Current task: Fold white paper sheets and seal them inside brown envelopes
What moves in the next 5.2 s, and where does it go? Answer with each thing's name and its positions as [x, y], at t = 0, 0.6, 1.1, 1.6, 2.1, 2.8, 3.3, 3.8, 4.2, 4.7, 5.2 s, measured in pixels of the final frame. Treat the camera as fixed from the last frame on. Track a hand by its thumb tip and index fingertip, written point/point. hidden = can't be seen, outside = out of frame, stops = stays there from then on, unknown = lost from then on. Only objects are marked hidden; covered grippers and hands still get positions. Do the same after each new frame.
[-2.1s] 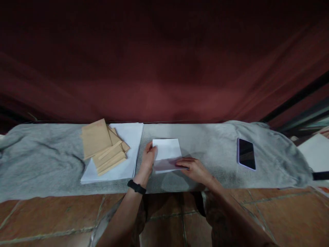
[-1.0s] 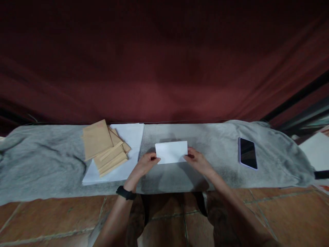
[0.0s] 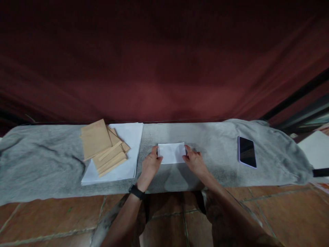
left hand: [159, 158]/[157, 149] [159, 158]/[160, 152] [170, 168]/[172, 153] [171, 166]/[166, 153] [168, 165]/[162, 154] [185, 163]/[182, 152] [178, 155]/[174, 145] [172, 156]/[171, 145] [171, 157]/[170, 145] [171, 154]/[164, 145] [168, 155]/[159, 145]
right hand: [185, 156]/[184, 147] [186, 156]/[184, 148] [172, 167]/[172, 154] [176, 166]/[179, 152] [182, 163]/[184, 150] [187, 162]/[184, 152] [184, 161]/[184, 151] [175, 159]/[176, 148] [173, 157]/[174, 148] [177, 157]/[179, 146] [180, 157]/[183, 146]

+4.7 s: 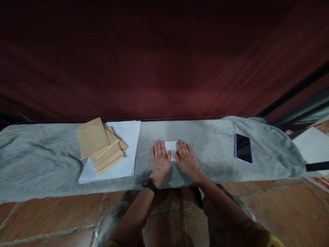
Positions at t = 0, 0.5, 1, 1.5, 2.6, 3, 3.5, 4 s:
left hand: [168, 152]/[162, 142] [166, 153]/[157, 143] [162, 153]/[155, 144] [178, 164]/[178, 153] [182, 173]/[180, 158] [176, 167]/[170, 152] [170, 161]/[161, 148] [165, 158]/[158, 146]
right hand: [175, 155]/[177, 144] [178, 155]/[181, 144] [179, 154]/[182, 144] [183, 151]/[182, 144] [178, 153]/[177, 143] [178, 155]/[178, 143] [180, 157]/[181, 143] [183, 159]/[183, 144]

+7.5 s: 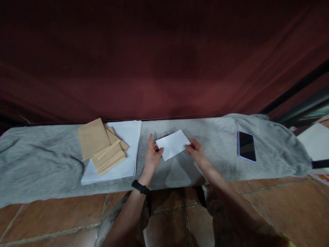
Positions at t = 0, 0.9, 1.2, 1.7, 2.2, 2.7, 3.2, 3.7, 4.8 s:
left hand: [163, 148]/[151, 135] [161, 149]/[157, 136] [161, 149]/[160, 137] [182, 164]/[182, 152] [168, 162]/[174, 153] [170, 160]/[173, 152] [172, 163]/[173, 149] [169, 157]/[162, 147] [171, 154]/[170, 142]
right hand: [185, 146]/[187, 141] [186, 152]/[186, 145] [187, 151]/[186, 145] [186, 152]/[184, 144] [185, 153]/[183, 146] [183, 152]/[182, 145] [171, 160]/[171, 148] [178, 158]/[181, 146] [180, 153]/[181, 143]

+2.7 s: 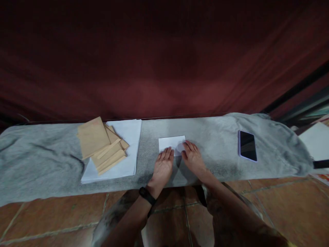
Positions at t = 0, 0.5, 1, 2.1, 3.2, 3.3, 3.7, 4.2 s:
left hand: [170, 160]/[173, 151] [172, 162]/[173, 148] [169, 157]/[163, 146] [171, 153]/[170, 141] [169, 149]/[166, 140] [170, 149]/[165, 140] [170, 148]/[164, 139] [172, 148]/[163, 139]
right hand: [183, 151]/[182, 144] [172, 159]/[172, 148] [178, 158]/[181, 145] [180, 152]/[181, 142] [174, 148]/[176, 138] [174, 148]/[177, 138] [177, 147]/[181, 138] [181, 147]/[184, 138]

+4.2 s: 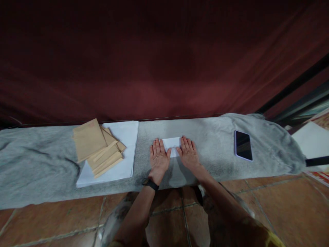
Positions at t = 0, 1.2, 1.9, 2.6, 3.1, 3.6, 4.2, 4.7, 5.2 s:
left hand: [169, 149]/[160, 141] [168, 151]/[159, 141] [165, 151]/[159, 142] [160, 150]/[155, 141] [175, 160]/[175, 149] [163, 160]/[170, 151] [162, 161]/[170, 151] [164, 160]/[171, 152] [170, 159]/[171, 145]
right hand: [178, 148]/[182, 139] [177, 150]/[178, 139] [169, 156]/[171, 144] [177, 154]/[179, 143] [178, 153]/[180, 143] [178, 153]/[180, 143] [178, 153]/[180, 143] [178, 153]/[180, 143] [166, 155]/[164, 145]

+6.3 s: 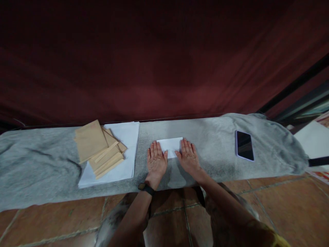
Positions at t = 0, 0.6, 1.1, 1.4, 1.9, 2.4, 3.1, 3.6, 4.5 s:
left hand: [165, 152]/[158, 143] [166, 150]/[161, 140] [170, 152]/[170, 142] [168, 150]/[164, 141] [168, 149]/[161, 141] [168, 149]/[161, 141] [165, 150]/[156, 141] [179, 164]/[177, 152] [172, 163]/[172, 150]
right hand: [177, 152]/[182, 141] [177, 149]/[182, 139] [170, 148]/[172, 141] [172, 148]/[175, 139] [174, 149]/[179, 139] [178, 149]/[182, 139] [181, 149]/[183, 140] [181, 150]/[183, 140] [173, 161]/[173, 148]

